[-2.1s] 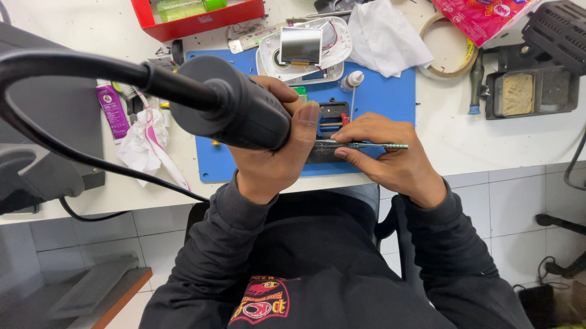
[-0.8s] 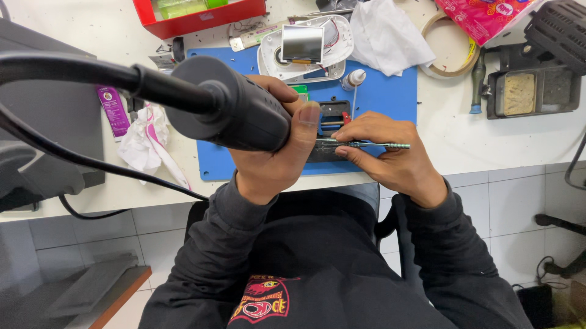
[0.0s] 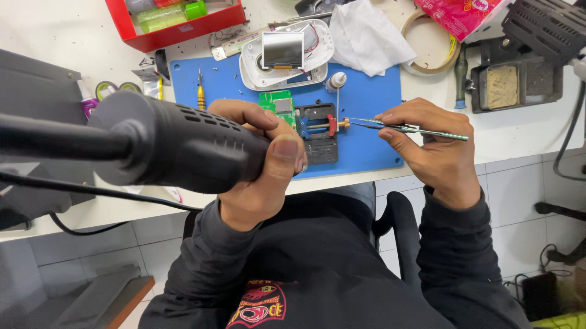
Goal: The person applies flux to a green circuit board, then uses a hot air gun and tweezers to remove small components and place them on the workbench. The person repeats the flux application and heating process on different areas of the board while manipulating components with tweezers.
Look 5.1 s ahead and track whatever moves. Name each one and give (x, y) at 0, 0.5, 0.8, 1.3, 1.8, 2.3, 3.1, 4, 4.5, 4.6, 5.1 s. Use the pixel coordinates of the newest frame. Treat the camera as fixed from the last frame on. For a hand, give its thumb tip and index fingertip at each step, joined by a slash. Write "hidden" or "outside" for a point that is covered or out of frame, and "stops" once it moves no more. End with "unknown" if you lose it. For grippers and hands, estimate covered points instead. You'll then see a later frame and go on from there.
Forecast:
black hot air gun: (188, 146) (190, 137) (187, 139) (185, 137) (145, 157) (68, 232) outside outside outside outside outside
metal tweezers: (407, 129) (405, 120) (401, 118) (399, 117) (421, 122) (349, 158) (275, 144) (226, 141) (199, 116) stops
left hand: (290, 138)/(262, 126) (289, 137)/(265, 124) (285, 136)/(262, 126) (285, 136)/(260, 124) (253, 143)/(233, 131) (151, 190)/(151, 176) (20, 224)/(34, 204) (31, 220)/(37, 203) (18, 217)/(26, 203) (16, 217)/(25, 202) (32, 211)/(33, 202)
right hand: (377, 131)/(381, 121) (379, 120)/(383, 113) (377, 119)/(380, 112) (376, 118)/(378, 109) (394, 120)/(400, 107) (330, 159)/(335, 145) (295, 157)/(271, 129) (244, 185)/(230, 157) (219, 166)/(224, 170) (219, 166)/(223, 163) (220, 160)/(222, 157)

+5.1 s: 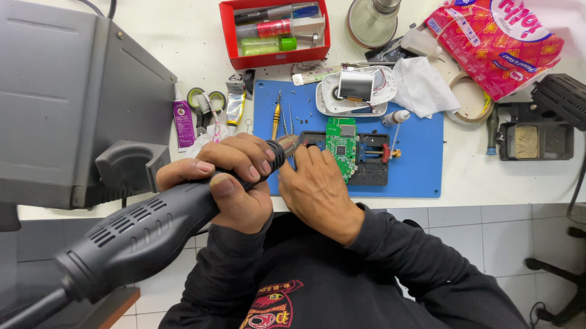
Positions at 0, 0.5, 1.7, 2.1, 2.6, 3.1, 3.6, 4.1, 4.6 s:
black hot air gun: (176, 215) (196, 207) (258, 192) (264, 198) (264, 192) (253, 199) (257, 195) stops
small flux bottle with white cap: (395, 118) (395, 118) (417, 120) (397, 154) (381, 168) (378, 179) (365, 177) stops
left hand: (219, 178)/(205, 173) (239, 173)/(227, 168) (310, 165)/(290, 157) (321, 173)/(301, 161) (327, 169)/(308, 160) (317, 173)/(298, 165) (327, 171)/(304, 163) stops
right hand: (286, 170)/(289, 167) (304, 192)/(305, 166) (416, 131)/(413, 122) (394, 162)/(396, 150) (379, 181)/(378, 161) (371, 187)/(371, 174) (358, 185)/(358, 172) stops

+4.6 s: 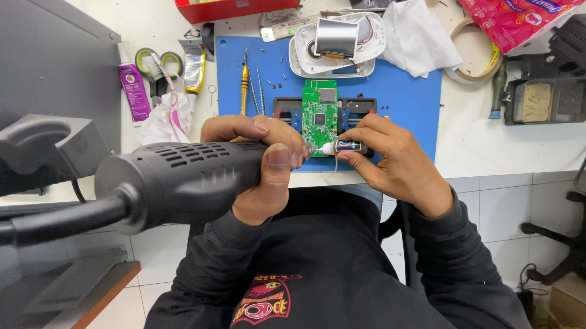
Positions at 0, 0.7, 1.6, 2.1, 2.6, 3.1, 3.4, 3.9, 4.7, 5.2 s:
black hot air gun: (190, 178) (188, 180) (189, 182) (218, 172) (231, 169) (234, 166) (199, 208) (133, 232) (93, 247) (103, 252)
metal tweezers: (259, 101) (259, 101) (259, 101) (259, 101) (259, 101) (259, 101) (259, 101) (259, 101) (253, 107) (374, 134)
small flux bottle with white cap: (344, 146) (346, 146) (367, 134) (398, 92) (389, 80) (382, 83) stops
left hand: (280, 146)/(255, 134) (277, 147)/(255, 135) (277, 150)/(253, 138) (302, 147)/(275, 133) (313, 143)/(285, 130) (313, 138)/(287, 128) (260, 179)/(243, 161) (176, 211)/(177, 181) (127, 231)/(151, 191) (131, 238)/(137, 203)
right hand: (338, 155)/(339, 140) (339, 154)/(340, 138) (365, 139)/(363, 123) (388, 104)/(396, 83) (380, 85)/(394, 76) (373, 95)/(392, 82) (390, 107)/(403, 104) (306, 177)/(304, 167) (274, 144)/(283, 156) (401, 145)/(415, 137)

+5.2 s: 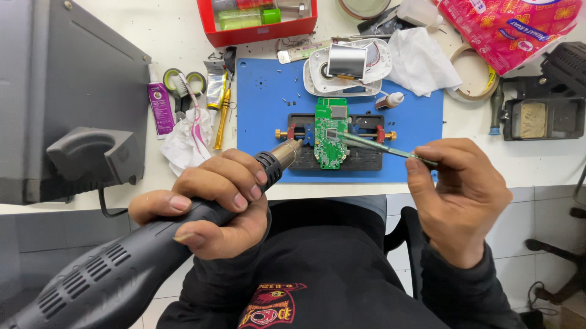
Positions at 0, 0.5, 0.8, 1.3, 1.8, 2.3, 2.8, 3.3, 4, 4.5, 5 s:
black hot air gun: (157, 249) (198, 232) (209, 227) (230, 220) (268, 168) (259, 170) (244, 195) (247, 199) (246, 203) (251, 197) (254, 182)
metal tweezers: (385, 149) (398, 160) (390, 152) (392, 150) (400, 155) (394, 166) (392, 166) (391, 165) (394, 168) (391, 171) (385, 169)
left hand: (183, 237)/(183, 207) (236, 218)/(230, 193) (249, 213)/(239, 188) (288, 200)/(270, 179) (341, 155)/(314, 140) (336, 152)/(306, 139) (318, 168)/(295, 155) (320, 165)/(297, 158) (324, 170)/(300, 161) (327, 167)/(302, 159) (331, 155)/(304, 147)
right hand: (410, 159)/(422, 151) (429, 156)/(421, 159) (408, 150)/(402, 149) (374, 157)/(378, 147) (373, 158)/(379, 151) (364, 169)/(364, 155) (361, 170)/(363, 160) (359, 169)/(360, 159) (363, 170)/(364, 161) (360, 174)/(361, 164) (353, 172)/(354, 164)

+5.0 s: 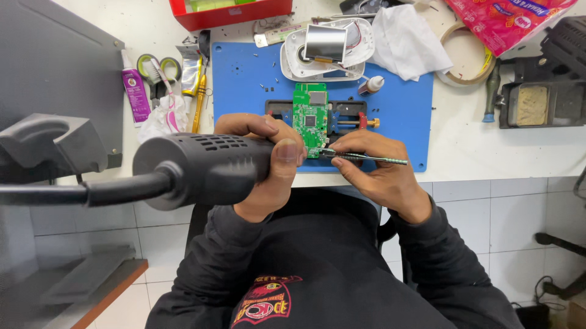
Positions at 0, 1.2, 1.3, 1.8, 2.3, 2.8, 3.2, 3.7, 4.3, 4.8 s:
black hot air gun: (209, 168) (201, 167) (200, 166) (210, 167) (207, 162) (214, 161) (249, 149) (261, 119) (240, 110) (235, 110)
left hand: (290, 140)/(264, 132) (283, 137)/(259, 129) (281, 137)/(259, 129) (292, 139)/(266, 131) (289, 138)/(264, 128) (298, 135)/(269, 126) (319, 133)/(293, 116) (331, 123)/(311, 126) (316, 113)/(304, 117) (313, 115)/(299, 118)
right hand: (333, 159)/(333, 151) (335, 156)/(336, 148) (336, 156)/(337, 148) (336, 156)/(338, 148) (333, 159)/(334, 149) (337, 160)/(339, 150) (340, 159)/(345, 149) (339, 159)/(342, 149) (337, 160)/(342, 152) (332, 163)/(334, 154)

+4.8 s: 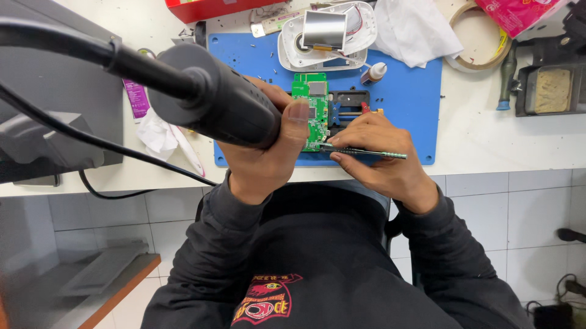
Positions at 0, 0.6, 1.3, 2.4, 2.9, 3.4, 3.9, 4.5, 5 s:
black hot air gun: (222, 101) (222, 103) (208, 111) (188, 136) (189, 133) (228, 132) (238, 127) (234, 129) (189, 155)
metal tweezers: (363, 151) (362, 150) (362, 151) (386, 146) (435, 127) (444, 115) (436, 103) (434, 101) (446, 131)
left hand: (304, 104)/(289, 108) (303, 104)/(288, 108) (296, 108)/(277, 106) (278, 122)/(259, 120) (282, 124)/(264, 119) (311, 123)/(294, 116) (315, 119)/(300, 116) (311, 121)/(296, 117) (267, 139)/(261, 130)
right hand: (330, 156)/(332, 146) (330, 156)/(331, 146) (329, 156)/(330, 147) (355, 147)/(359, 140) (401, 121)/(409, 113) (411, 111)/(418, 103) (407, 102)/(412, 94) (407, 102)/(412, 92) (413, 127)/(427, 115)

